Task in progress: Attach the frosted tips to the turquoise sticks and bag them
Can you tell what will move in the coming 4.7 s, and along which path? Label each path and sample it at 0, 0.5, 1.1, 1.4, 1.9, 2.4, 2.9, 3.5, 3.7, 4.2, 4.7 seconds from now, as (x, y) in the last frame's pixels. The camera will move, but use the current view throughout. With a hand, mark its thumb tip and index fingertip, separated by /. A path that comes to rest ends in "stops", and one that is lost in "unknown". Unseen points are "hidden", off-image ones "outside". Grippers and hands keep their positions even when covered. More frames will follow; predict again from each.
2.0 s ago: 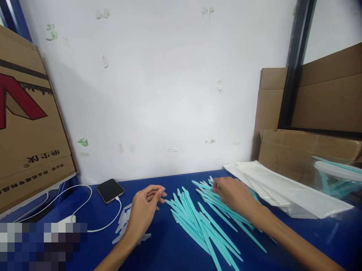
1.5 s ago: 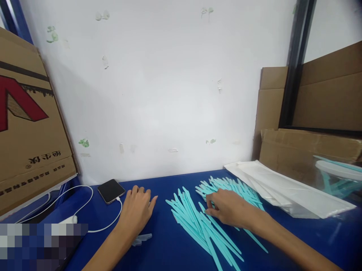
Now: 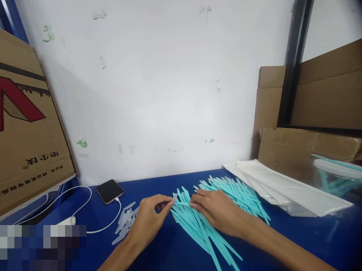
turquoise stick: (195, 208) (197, 211) (198, 214) (196, 210) (226, 196) hidden hidden hidden hidden hidden hidden
frosted tip: (174, 201) (178, 208) (182, 210) (179, 205) (211, 180) hidden hidden hidden hidden hidden hidden
turquoise stick: hidden hidden hidden hidden (222, 239) (221, 237) (221, 236) (209, 205) (207, 206) (199, 210) (198, 210)
frosted tip: hidden hidden hidden hidden hidden hidden hidden (167, 200) (171, 198) (180, 206) (180, 205)
left hand: (174, 201)/(176, 205) (182, 204)/(181, 212) (181, 206)/(183, 232) (177, 205)/(179, 219) (154, 193)/(152, 200) (152, 199)/(148, 203) (146, 207)/(150, 208) (165, 200)/(171, 196) (167, 200)/(175, 192) (174, 211)/(185, 205) (172, 206)/(181, 204)
right hand: (193, 203)/(196, 210) (193, 204)/(192, 210) (197, 209)/(194, 217) (196, 204)/(193, 212) (220, 189)/(215, 185) (196, 208)/(207, 218) (200, 209)/(209, 219) (197, 195)/(197, 199) (196, 200)/(194, 204) (191, 209)/(187, 206) (192, 209)/(192, 212)

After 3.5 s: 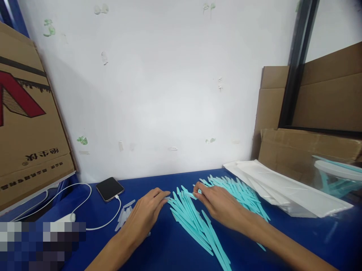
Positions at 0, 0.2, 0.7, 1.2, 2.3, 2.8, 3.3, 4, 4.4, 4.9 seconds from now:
turquoise stick: (209, 204) (207, 205) (199, 209) (198, 209) (201, 211) (199, 205) (231, 196) hidden hidden hidden
frosted tip: (167, 198) (171, 196) (180, 204) (181, 204) (184, 207) (182, 202) (217, 184) hidden hidden hidden
turquoise stick: (217, 236) (217, 236) (217, 236) (217, 236) (217, 236) (217, 236) (217, 236) (217, 236) (219, 237) (211, 202)
frosted tip: (144, 235) (144, 235) (144, 235) (144, 235) (144, 235) (144, 235) (144, 235) (146, 234) (157, 228) (169, 202)
left hand: (165, 199)/(171, 194) (167, 199)/(176, 191) (175, 209)/(185, 204) (172, 205)/(181, 202) (178, 211)/(187, 204) (176, 206)/(182, 194) (157, 193)/(158, 196) (140, 235)/(145, 227) (155, 228)/(157, 228) (170, 202)/(173, 204)
right hand: (198, 194)/(197, 198) (196, 199)/(195, 203) (192, 207)/(187, 205) (193, 207)/(192, 211) (194, 210)/(192, 218) (194, 202)/(196, 207) (216, 185)/(217, 185) (209, 213)/(227, 225) (216, 215)/(228, 225) (201, 198)/(202, 200)

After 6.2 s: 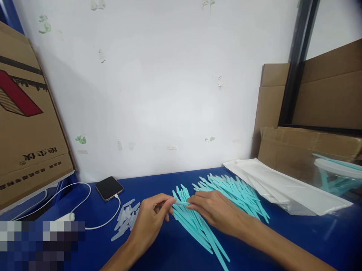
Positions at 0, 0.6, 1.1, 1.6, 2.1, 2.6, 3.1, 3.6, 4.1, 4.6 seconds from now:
turquoise stick: (196, 206) (218, 197) hidden hidden hidden hidden hidden hidden hidden hidden
frosted tip: (178, 202) (203, 188) hidden hidden hidden hidden hidden hidden hidden hidden
turquoise stick: (215, 237) (215, 237) (215, 237) (224, 247) (226, 239) (216, 230) (226, 236) (207, 208) (195, 201) (195, 203)
frosted tip: hidden hidden hidden hidden (169, 198) (172, 199) (173, 198) (174, 198) (173, 199) (176, 202)
turquoise stick: (215, 248) (215, 248) (215, 248) (225, 251) (220, 235) (220, 245) (218, 235) hidden hidden hidden
left hand: (175, 198)/(176, 209) (165, 204)/(157, 220) (169, 208)/(162, 224) (170, 201)/(162, 218) (172, 195)/(173, 212) (174, 198)/(176, 196) (173, 200)/(179, 197) (171, 199)/(178, 198) (171, 198)/(178, 196) (174, 202)/(182, 201)
right hand: (190, 208)/(188, 208) (204, 190)/(205, 193) (202, 194)/(210, 200) (208, 234)/(216, 227) (215, 220)/(218, 224) (207, 213)/(224, 223) (211, 216)/(219, 222) (200, 207)/(207, 212) (200, 204)/(206, 209) (203, 201)/(201, 208)

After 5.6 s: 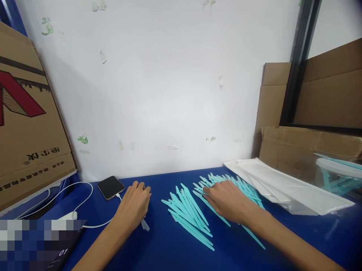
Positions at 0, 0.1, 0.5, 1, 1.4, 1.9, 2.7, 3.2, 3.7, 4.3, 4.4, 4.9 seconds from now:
turquoise stick: hidden hidden (211, 205) (198, 203) (198, 202) (200, 211) (216, 204) hidden hidden hidden hidden hidden
frosted tip: (145, 224) (145, 224) (157, 224) (181, 205) (182, 205) (184, 211) hidden hidden hidden hidden hidden hidden
turquoise stick: hidden hidden hidden hidden hidden hidden hidden (214, 224) (207, 214) (199, 205) (196, 201) (187, 192)
frosted tip: hidden hidden hidden hidden hidden hidden hidden hidden hidden hidden (159, 199) (166, 195)
left hand: (148, 193)/(149, 198) (146, 199)/(149, 203) (155, 225)/(156, 225) (176, 203)/(184, 201) (176, 204)/(185, 202) (183, 209)/(188, 199) (157, 197)/(152, 209) (152, 205)/(145, 214) (153, 209)/(149, 219) (160, 205)/(155, 215) (161, 202)/(155, 213) (159, 197)/(160, 199)
right hand: (207, 195)/(214, 202) (204, 197)/(210, 202) (196, 202)/(201, 207) (192, 208)/(195, 207) (192, 206)/(193, 204) (189, 215)/(189, 211) (201, 195)/(206, 199) (205, 202)/(213, 212) (200, 206)/(204, 210) (205, 209)/(207, 213) (204, 205)/(206, 209) (199, 186)/(198, 189)

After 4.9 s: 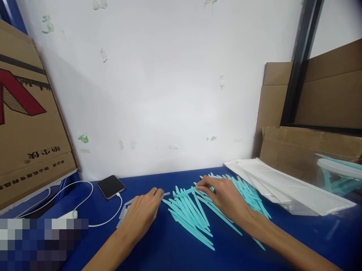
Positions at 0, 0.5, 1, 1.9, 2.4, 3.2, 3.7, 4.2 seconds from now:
turquoise stick: (188, 191) (186, 189) (184, 190) (192, 199) (222, 196) hidden hidden hidden
frosted tip: (166, 194) (169, 196) (170, 197) (176, 198) (207, 187) hidden hidden hidden
turquoise stick: hidden hidden hidden hidden (201, 209) (201, 208) (200, 203) (189, 187)
left hand: (159, 197)/(161, 199) (158, 199)/(164, 200) (164, 198)/(168, 201) (171, 199)/(177, 197) (151, 193)/(152, 193) (141, 207)/(151, 203) (151, 203)/(155, 201) (151, 196)/(160, 186)
right hand: (200, 186)/(199, 189) (204, 181)/(198, 181) (204, 183)/(197, 183) (194, 201)/(196, 204) (209, 186)/(213, 193) (200, 204)/(206, 210) (206, 206)/(211, 213) (198, 194)/(200, 198)

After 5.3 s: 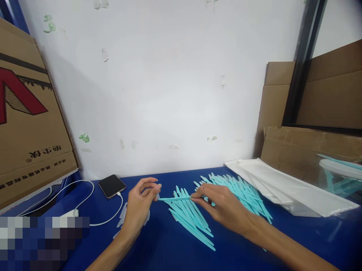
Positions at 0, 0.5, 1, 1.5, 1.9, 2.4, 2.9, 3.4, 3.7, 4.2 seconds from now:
turquoise stick: (181, 199) (182, 199) (180, 200) (180, 203) (177, 206) (176, 210) (181, 212) (186, 213) (196, 208) (214, 208)
frosted tip: (157, 196) (160, 197) (156, 196) (156, 202) (154, 207) (155, 211) hidden hidden hidden hidden
left hand: (162, 184)/(157, 181) (163, 184)/(160, 185) (161, 182)/(161, 189) (159, 182)/(160, 190) (157, 184)/(162, 190) (161, 186)/(169, 196) (185, 210)/(186, 217) (183, 213)/(180, 224) (179, 208)/(182, 194) (153, 197)/(149, 205)
right hand: (195, 200)/(193, 202) (196, 202)/(198, 207) (196, 203)/(199, 209) (196, 204)/(197, 210) (194, 207)/(195, 210) (192, 210)/(191, 213) (191, 211)/(187, 210) (191, 217)/(183, 211) (196, 211)/(186, 207) (210, 209)/(207, 212)

